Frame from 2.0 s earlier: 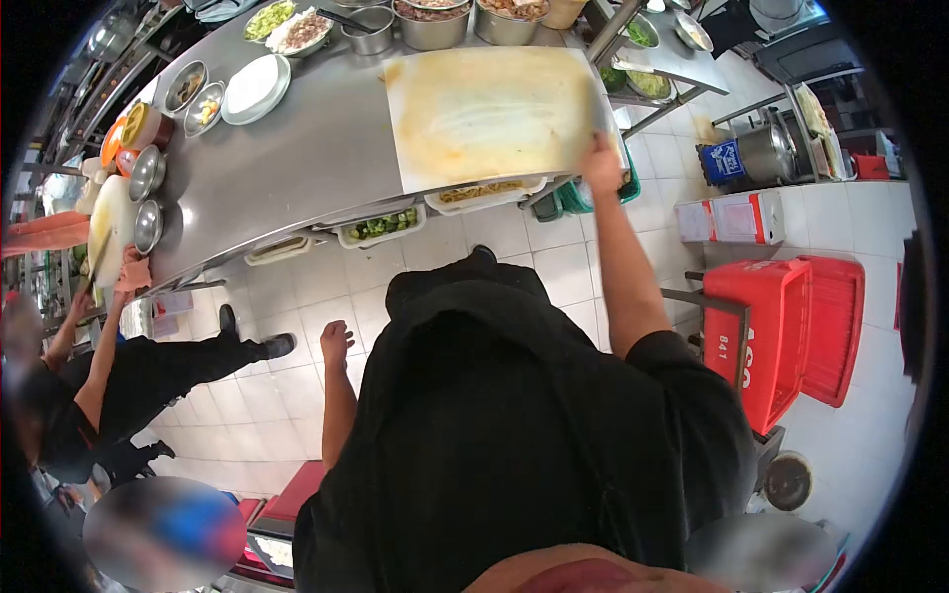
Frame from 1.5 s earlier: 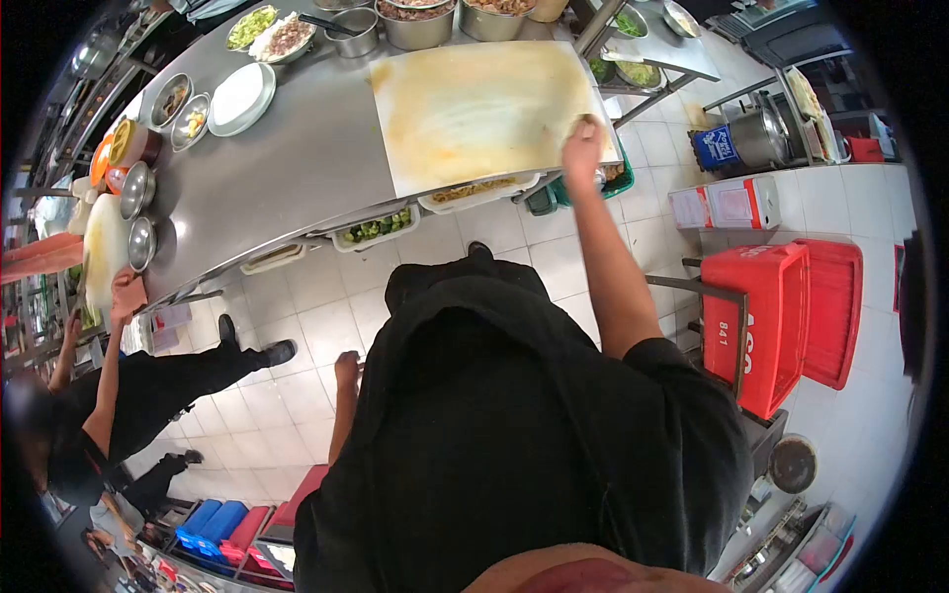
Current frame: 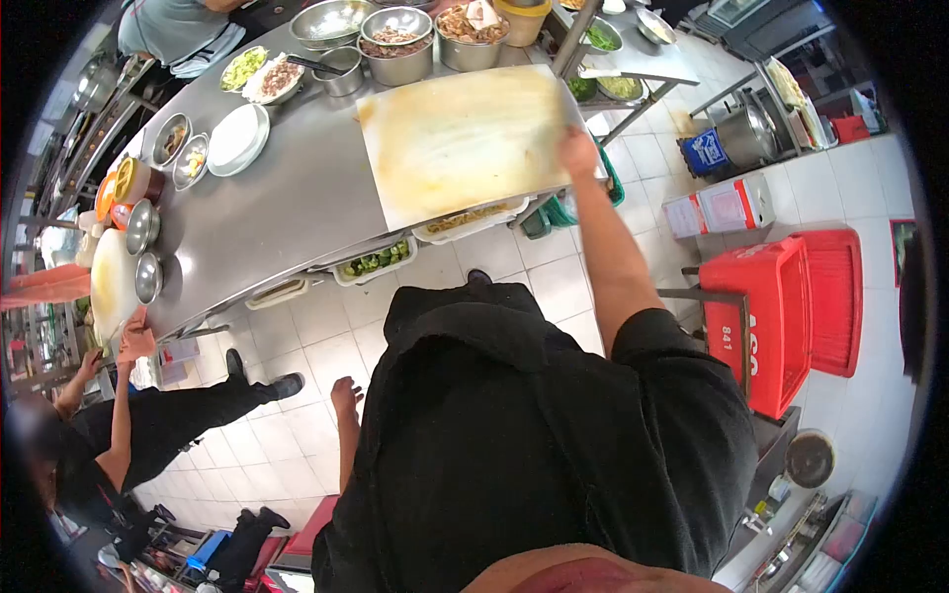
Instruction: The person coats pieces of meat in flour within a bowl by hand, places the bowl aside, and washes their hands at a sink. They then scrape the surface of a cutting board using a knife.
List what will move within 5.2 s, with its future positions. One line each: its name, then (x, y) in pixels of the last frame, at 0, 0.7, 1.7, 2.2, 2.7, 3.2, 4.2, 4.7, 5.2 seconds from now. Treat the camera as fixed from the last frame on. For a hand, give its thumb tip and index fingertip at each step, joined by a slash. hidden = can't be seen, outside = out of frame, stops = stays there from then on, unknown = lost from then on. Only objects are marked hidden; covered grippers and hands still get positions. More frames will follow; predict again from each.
large knife with brown handle: (568, 113) (587, 115) (587, 117) (548, 153) (481, 192) (516, 169) (622, 142) (462, 146) (541, 108)
left hand: (350, 379)/(352, 375) (350, 371)/(350, 368) (355, 375)/(360, 373) (363, 376)/(361, 373) (358, 361)/(362, 360) (364, 372)/(363, 371) (360, 373)/(358, 374) (362, 362)/(363, 361) (371, 398)/(369, 397)
right hand: (566, 135)/(568, 133) (581, 142)/(581, 134) (582, 139)/(584, 134) (555, 190)/(555, 178) (509, 235)/(504, 218) (530, 216)/(528, 200) (619, 174)/(625, 167) (490, 183)/(489, 170) (534, 142)/(536, 137)

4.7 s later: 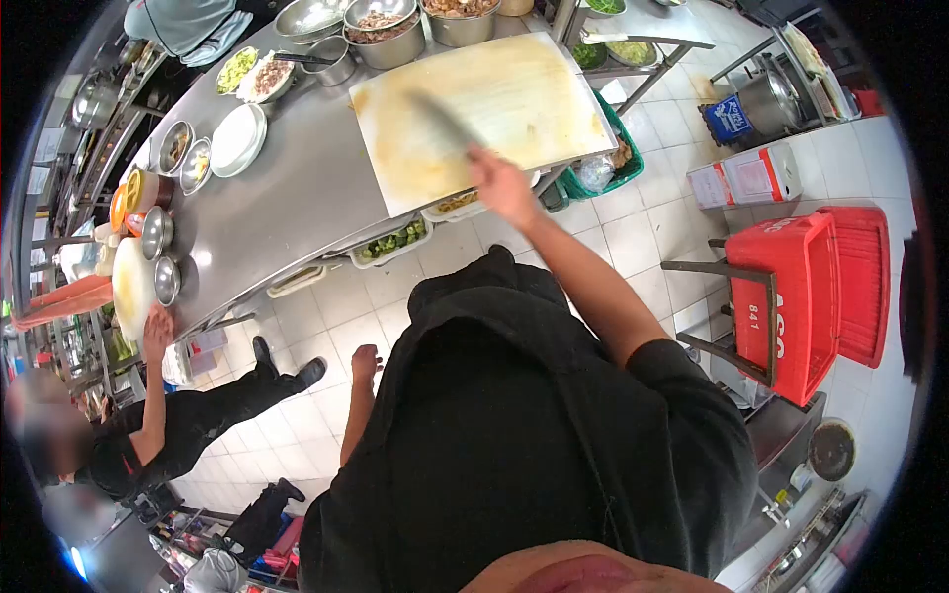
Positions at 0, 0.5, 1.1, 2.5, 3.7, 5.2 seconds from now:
large knife with brown handle: (451, 126) (538, 78) (550, 77) (510, 103) (579, 108) (567, 110)
left hand: (374, 347)/(376, 346) (388, 380)/(386, 379) (370, 380)/(373, 378) (378, 377)/(374, 377) (367, 362)/(371, 362) (276, 306)/(272, 303)
right hand: (484, 163)/(483, 149) (530, 115)/(533, 110) (547, 107)/(548, 101) (525, 139)/(525, 128) (585, 140)/(588, 131) (564, 148)/(579, 137)

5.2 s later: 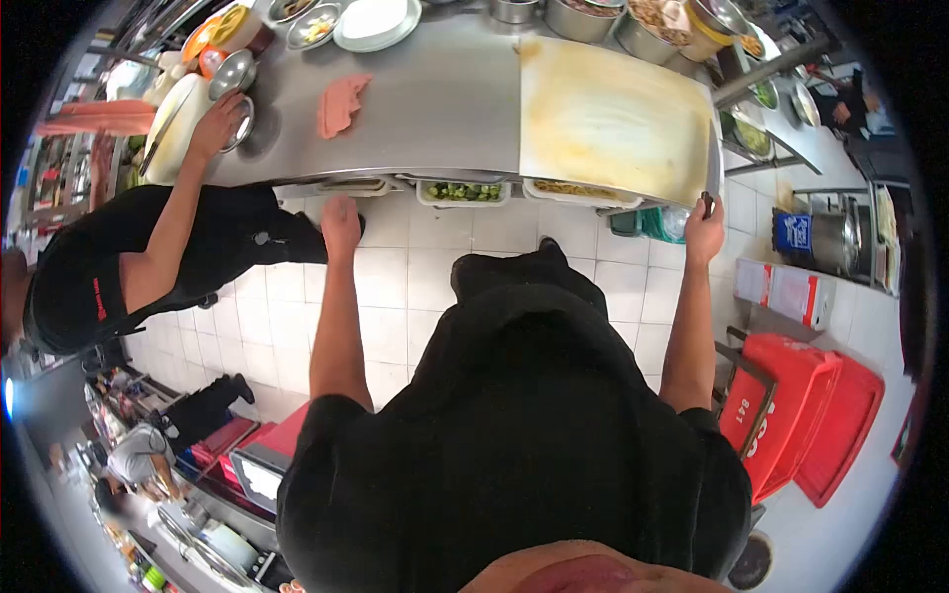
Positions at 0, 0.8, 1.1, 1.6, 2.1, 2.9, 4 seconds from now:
large knife with brown handle: (712, 169) (676, 138) stops
pink cleaning cloth: (341, 104) (374, 73) (404, 62) (486, 23) (532, 99) (459, 118) (492, 247)
left hand: (352, 202)/(348, 198) (388, 87)/(371, 72) (416, 70)/(402, 53) (494, 30)/(493, 22) (533, 129)/(541, 116) (458, 144)/(461, 130) (480, 221)/(495, 210)
right hand: (702, 201)/(714, 197) (572, 164)/(550, 169) (572, 150)/(553, 155) (587, 153)/(566, 151) (590, 152)/(572, 152) (567, 170)/(552, 190) (516, 227)/(517, 211)

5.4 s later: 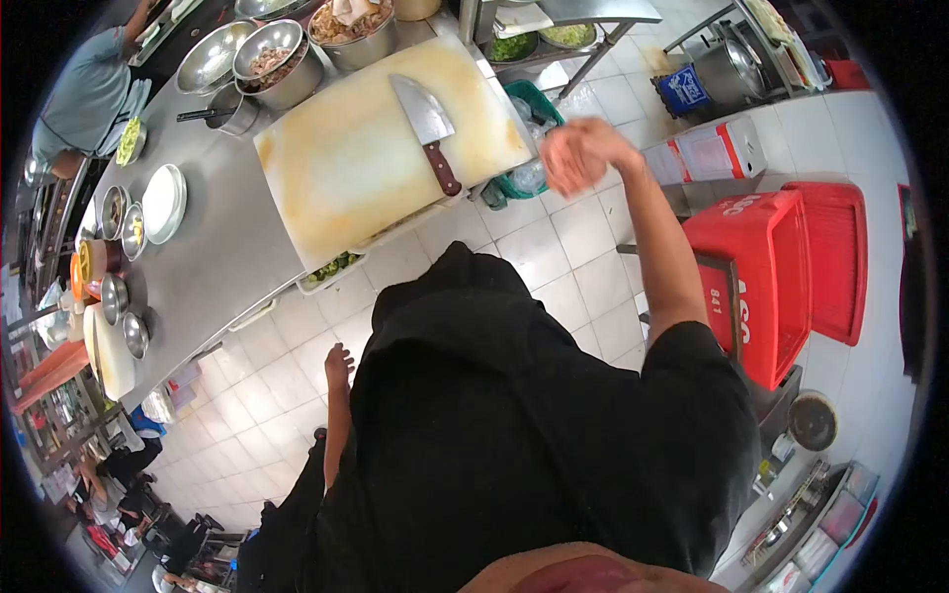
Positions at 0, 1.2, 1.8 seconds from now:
pink cleaning cloth: (571, 159) (518, 130) (485, 144)
left hand: (339, 344)/(346, 345) (327, 322)/(330, 319) (379, 383)/(380, 386)
right hand: (565, 143)/(558, 140) (513, 139)/(513, 131) (483, 147)/(485, 129)

